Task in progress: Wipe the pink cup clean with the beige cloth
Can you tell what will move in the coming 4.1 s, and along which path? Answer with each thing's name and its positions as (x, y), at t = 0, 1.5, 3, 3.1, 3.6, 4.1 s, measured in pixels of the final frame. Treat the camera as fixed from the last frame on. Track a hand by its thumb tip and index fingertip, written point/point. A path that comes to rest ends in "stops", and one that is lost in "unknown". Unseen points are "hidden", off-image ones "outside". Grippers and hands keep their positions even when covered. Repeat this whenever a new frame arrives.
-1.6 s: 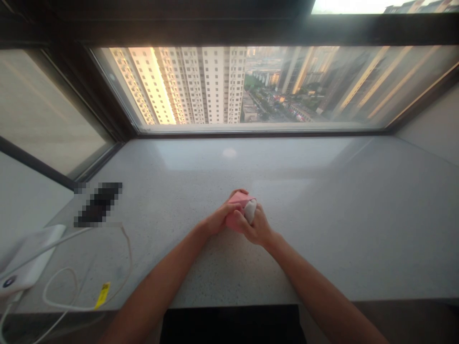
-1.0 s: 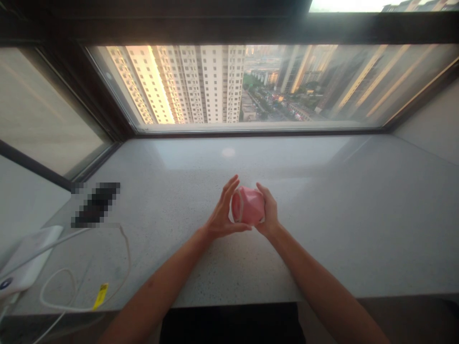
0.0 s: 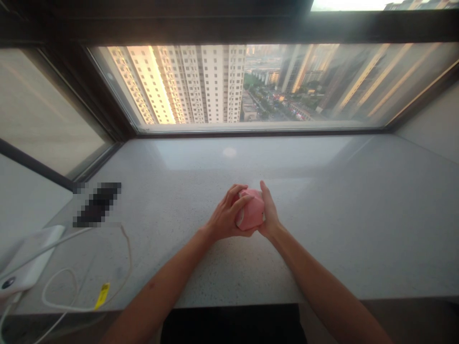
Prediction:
pink cup: (250, 209) (248, 211) (240, 208) (238, 209) (247, 209) (244, 210)
beige cloth: hidden hidden hidden (250, 202) (259, 211) (258, 214)
left hand: (255, 229)/(253, 197) (254, 230)/(258, 202) (238, 199)/(245, 192) (237, 194)/(246, 193) (250, 224)/(249, 186) (248, 225)/(252, 198)

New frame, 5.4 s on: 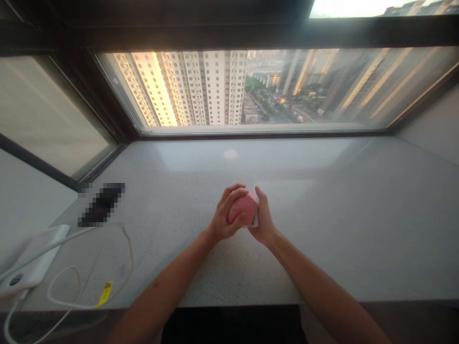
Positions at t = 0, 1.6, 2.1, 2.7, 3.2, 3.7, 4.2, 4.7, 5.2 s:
pink cup: (243, 210) (230, 211) (236, 203) hidden hidden hidden (236, 203) hidden hidden
beige cloth: (255, 210) (237, 196) (244, 194) (237, 196) (237, 194) (237, 194) (241, 192) stops
left hand: (247, 217)/(248, 195) (230, 192)/(238, 189) (249, 212)/(238, 186) (241, 207)/(240, 193) (242, 207)/(240, 192) (243, 206)/(241, 194) (245, 206)/(241, 188) (247, 205)/(229, 178) (248, 207)/(228, 178)
right hand: (255, 187)/(238, 199) (246, 202)/(236, 184) (251, 199)/(242, 179) (233, 211)/(228, 188) (237, 207)/(231, 188) (237, 206)/(232, 188) (241, 201)/(235, 186) (237, 203)/(231, 187) (240, 203)/(232, 189)

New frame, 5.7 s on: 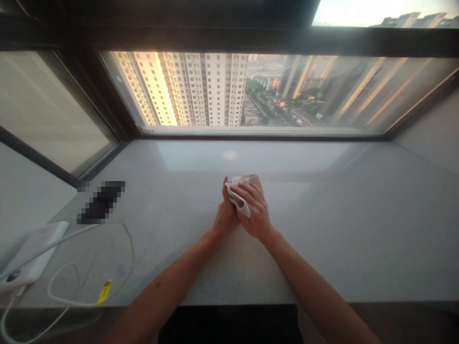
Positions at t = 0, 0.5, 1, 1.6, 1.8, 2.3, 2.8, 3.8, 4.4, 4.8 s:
beige cloth: (242, 192) (242, 193) (245, 193) (245, 193) (253, 184) (250, 184) (246, 187) (256, 191) (257, 188) (250, 186)
left hand: (247, 207)/(226, 178) (246, 208)/(224, 179) (247, 208)/(224, 179) (248, 207)/(223, 178) (250, 209)/(225, 177) (247, 209)/(222, 176) (247, 210)/(221, 177) (247, 211)/(241, 197) stops
right hand: (239, 205)/(232, 190) (238, 208)/(230, 193) (240, 204)/(233, 193) (240, 203)/(234, 192) (257, 187)/(246, 187) (252, 188)/(242, 187) (248, 193)/(240, 186) (263, 183)/(250, 190) (260, 185)/(248, 190) (251, 190)/(243, 187)

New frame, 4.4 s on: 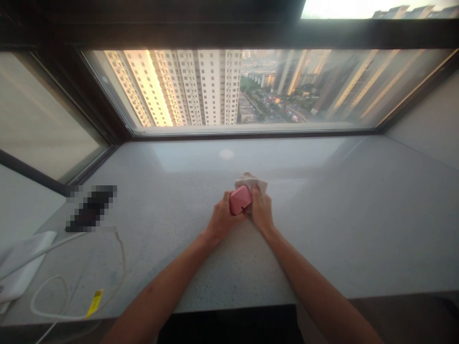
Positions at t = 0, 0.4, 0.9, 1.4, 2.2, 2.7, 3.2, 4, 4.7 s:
beige cloth: (253, 187) (246, 186) (238, 194) (253, 188) (251, 185) (243, 186) (236, 193) stops
right hand: (256, 184)/(245, 189) (247, 189)/(239, 186) (226, 210)/(219, 190) (257, 181)/(246, 188) (254, 180)/(243, 188) (242, 188)/(235, 183) (226, 207)/(219, 190) (238, 195)/(230, 183) (226, 206)/(219, 188)

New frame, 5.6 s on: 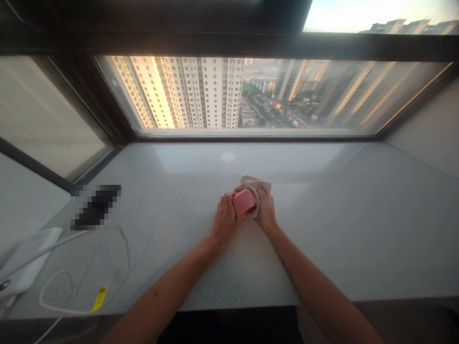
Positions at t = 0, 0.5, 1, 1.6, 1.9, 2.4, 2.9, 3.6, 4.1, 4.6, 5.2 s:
beige cloth: (255, 189) (237, 199) (257, 191) (254, 189) (253, 187) (252, 185) (233, 199) (252, 190) (235, 200) (257, 188) (246, 187)
right hand: (259, 185)/(248, 190) (234, 206)/(227, 190) (267, 182)/(256, 186) (257, 183)/(249, 190) unknown

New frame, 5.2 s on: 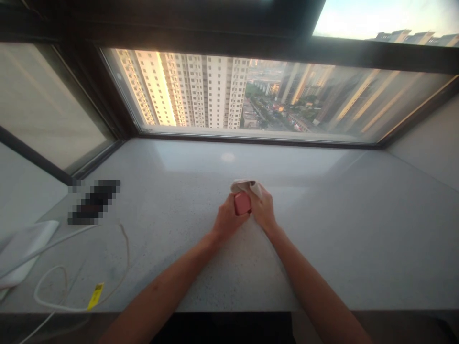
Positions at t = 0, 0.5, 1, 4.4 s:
beige cloth: (247, 188) (237, 197) (253, 191) (239, 197)
right hand: (249, 189)/(241, 187) (232, 214)/(226, 196) (261, 183)/(251, 187) (236, 206)/(229, 190)

